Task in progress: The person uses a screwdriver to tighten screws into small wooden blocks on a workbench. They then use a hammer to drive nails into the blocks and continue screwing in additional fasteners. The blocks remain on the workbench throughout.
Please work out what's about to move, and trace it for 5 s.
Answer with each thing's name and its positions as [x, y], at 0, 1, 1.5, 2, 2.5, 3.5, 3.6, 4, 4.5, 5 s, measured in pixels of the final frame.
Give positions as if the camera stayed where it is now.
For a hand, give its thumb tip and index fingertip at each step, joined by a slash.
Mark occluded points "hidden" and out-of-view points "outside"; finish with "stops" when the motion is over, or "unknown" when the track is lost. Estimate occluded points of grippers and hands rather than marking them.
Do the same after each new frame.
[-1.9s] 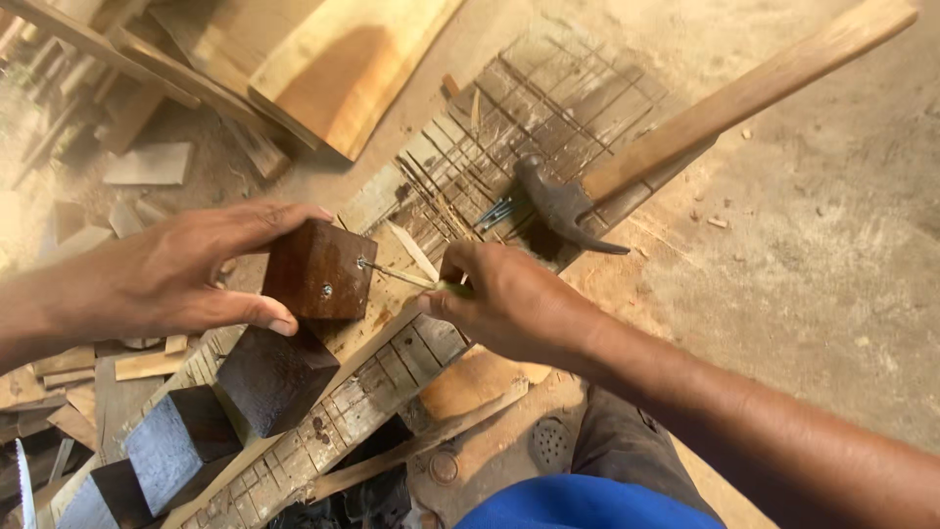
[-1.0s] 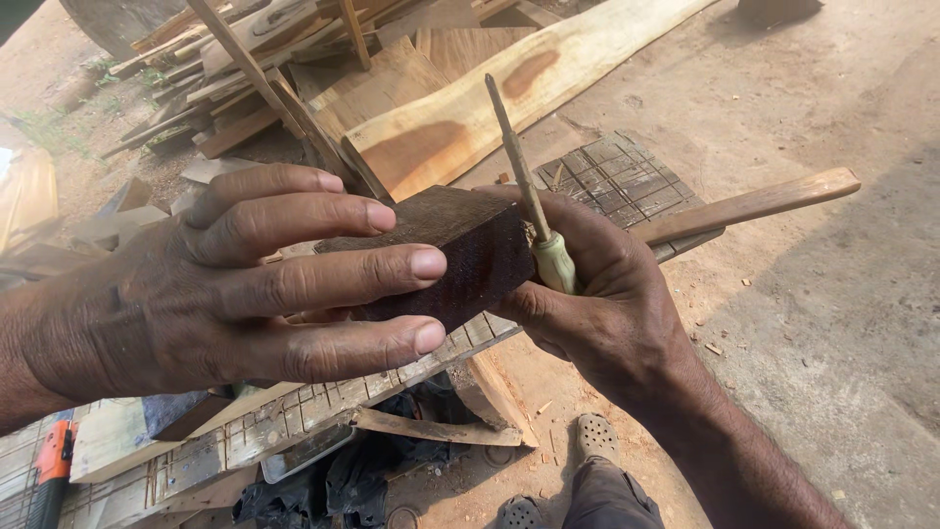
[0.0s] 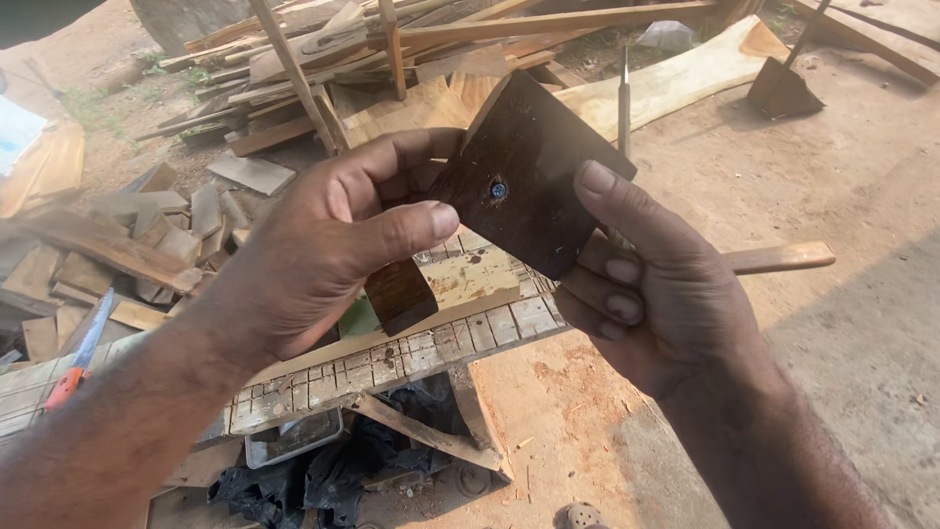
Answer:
dark wooden block: [529, 173] [600, 138] [604, 141] [598, 139] [595, 140] [593, 136] [595, 137] [598, 143] [595, 146] [592, 152]
screwdriver with pale green handle: [623, 144] [677, 156] [675, 163] [665, 157] [658, 160] [651, 157] [653, 158] [658, 163] [653, 162] [643, 163]
left hand: [446, 224]/[471, 152] [554, 145]/[539, 145] [548, 142]/[540, 158] [548, 144]/[532, 154] [543, 143]/[530, 152] [544, 133]/[529, 140] [544, 136]/[529, 142] [548, 140]/[532, 148] [558, 149]/[518, 147] [538, 149]/[523, 160]
right hand: [594, 181]/[595, 212] [655, 124]/[658, 178] [656, 126]/[659, 184] [648, 132]/[658, 185] [642, 150]/[651, 189] [634, 147]/[646, 184] [636, 148]/[648, 186] [640, 154]/[651, 191] [635, 155]/[645, 189] [621, 156]/[632, 194]

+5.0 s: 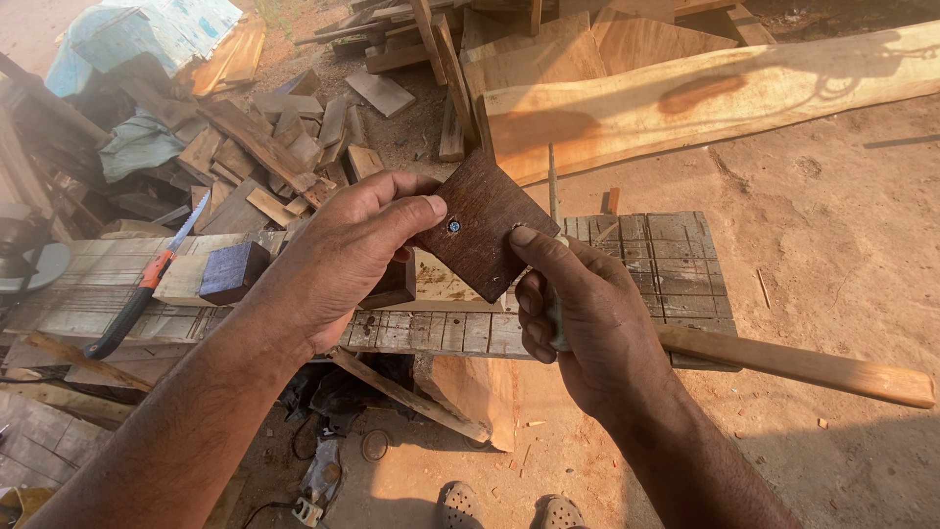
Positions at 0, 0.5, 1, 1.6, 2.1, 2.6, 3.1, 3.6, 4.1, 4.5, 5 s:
dark wooden block: [486, 225] [486, 229] [482, 228] [467, 227] [400, 216] [454, 240] stops
screwdriver with pale green handle: [555, 250] [553, 253] [545, 249] [538, 250] [582, 294] [613, 345] [633, 354] [608, 362] [609, 405] [594, 467] [564, 358]
left hand: [431, 205]/[446, 202] [435, 209]/[445, 201] [430, 207]/[440, 204] [431, 222]/[438, 214] [379, 215]/[361, 194] [456, 260]/[430, 215] [354, 250]/[363, 252] [319, 272]/[354, 262] [358, 368]/[357, 409] [383, 479]/[382, 511] [385, 492]/[382, 509]
right hand: [525, 237]/[534, 282] [520, 240]/[529, 282] [516, 239]/[523, 280] [507, 246]/[518, 285] [550, 295]/[561, 329] [588, 352]/[589, 377] [606, 367]/[615, 397] [585, 375]/[590, 401] [588, 416]/[591, 441] [581, 488]/[605, 518] [540, 376]/[556, 397]

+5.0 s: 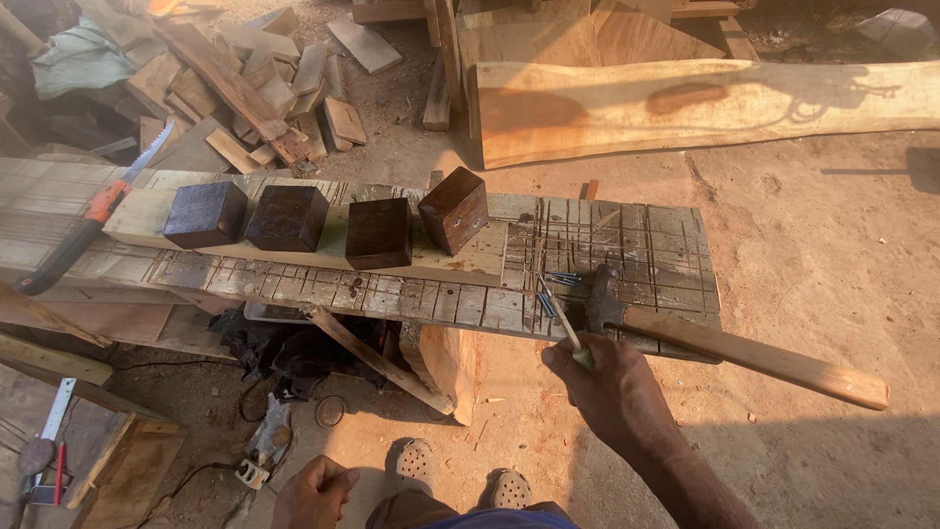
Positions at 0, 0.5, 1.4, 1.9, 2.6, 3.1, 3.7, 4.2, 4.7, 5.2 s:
dark wooden block: [452, 210] [452, 210] [448, 197] [165, 136] [107, 192] [119, 190] stops
screwdriver with pale green handle: [571, 336] [485, 199] [447, 175] [136, 110] [63, 159] [32, 131] [444, 482] [569, 395] [567, 305] [563, 302]
left hand: [358, 458]/[354, 475] [309, 413]/[308, 432] [257, 419]/[258, 430] [212, 448]/[216, 467] outside [141, 480]/[148, 499] [251, 525]/[248, 526] [281, 400]/[297, 398] [309, 400]/[317, 397] [329, 291]/[319, 242]
right hand: [547, 352]/[557, 375] [444, 229]/[505, 180] [404, 193]/[443, 183] [102, 145]/[159, 111] [60, 205]/[99, 179] outside/[48, 141] [434, 500]/[447, 494] [539, 410]/[546, 421] [557, 312]/[566, 318] [547, 317]/[560, 319]

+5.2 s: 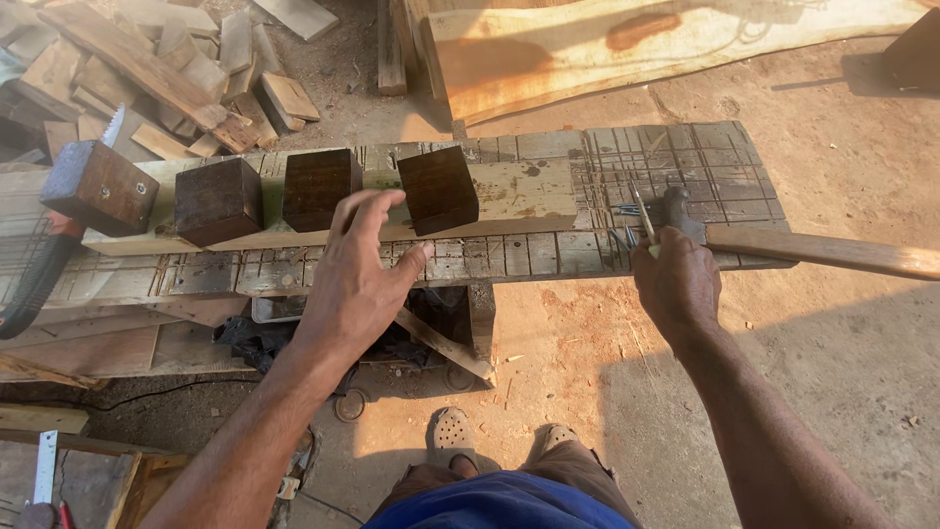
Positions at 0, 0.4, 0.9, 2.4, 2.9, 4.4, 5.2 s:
dark wooden block: [438, 190] [443, 189] [443, 187] [472, 170] [501, 168] [498, 176] [498, 176]
screwdriver with pale green handle: [649, 231] [648, 232] [645, 234] [687, 232] [701, 223] [597, 203] [689, 144]
small blue metal screw: hidden hidden hidden hidden hidden [428, 134] [492, 120]
left hand: [432, 253]/[400, 201] [448, 230]/[417, 155] [447, 227]/[421, 151] [440, 123]/[454, 171] [479, 118]/[482, 168] [433, 143]/[433, 143] [484, 112]/[479, 116]
right hand: [635, 249]/[646, 249] [638, 252]/[656, 248] [639, 255]/[647, 243] [669, 236]/[682, 250] [670, 229]/[665, 239] [586, 221]/[587, 219] [690, 143]/[693, 134]

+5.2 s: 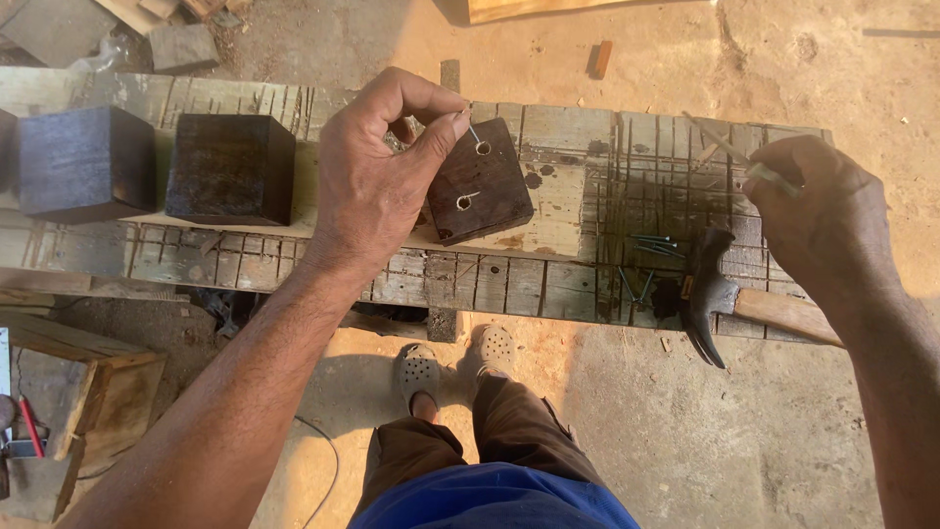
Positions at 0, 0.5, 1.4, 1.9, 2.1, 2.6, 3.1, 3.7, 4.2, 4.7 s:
screwdriver with pale green handle: [752, 166] [732, 157] [742, 158] [750, 161] [752, 160] [791, 166] stops
claw hammer with wooden handle: [771, 309] [771, 309] [771, 309] [771, 309] [771, 309] [771, 309] [769, 309] [782, 326] [782, 249] [633, 194]
left hand: [462, 119]/[454, 123] [475, 124]/[468, 120] [485, 143]/[481, 134] [483, 141]/[480, 133] [482, 139]/[479, 131] [484, 139]/[479, 132] [482, 142]/[481, 131] [482, 137]/[473, 82] [481, 141]/[468, 75] [477, 145]/[462, 77]
right hand: [756, 181]/[763, 165] [741, 191]/[744, 188] [728, 197]/[738, 186] [724, 206]/[741, 182] [723, 205]/[741, 180] [762, 196]/[804, 159] [754, 332]/[777, 287] [767, 348]/[792, 319] [787, 220]/[778, 133] [594, 146]/[576, 80]

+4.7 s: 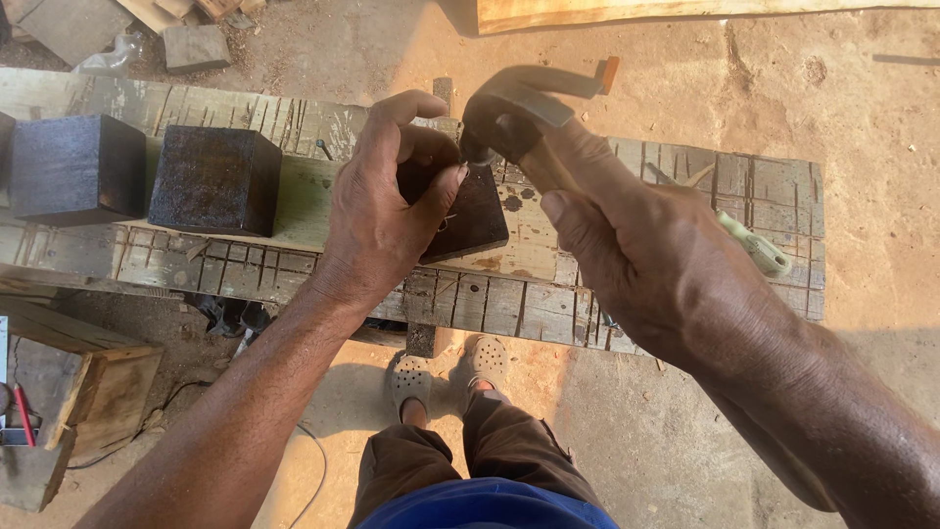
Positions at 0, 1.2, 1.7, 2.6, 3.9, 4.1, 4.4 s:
claw hammer with wooden handle: [602, 228] [605, 243] [603, 255] [600, 245] [778, 430] [786, 446] [791, 445]
left hand: [452, 171]/[435, 107] [452, 172]/[442, 115] [462, 179]/[451, 167] [460, 178]/[451, 171] [631, 271]/[618, 285] [643, 272]/[632, 270] [637, 272]/[643, 259]
right hand: [559, 182]/[548, 114] [567, 200]/[559, 114] [570, 221]/[568, 135] [573, 208]/[566, 137] [745, 440]/[782, 410] [749, 453]/[788, 421] [756, 452]/[791, 423]

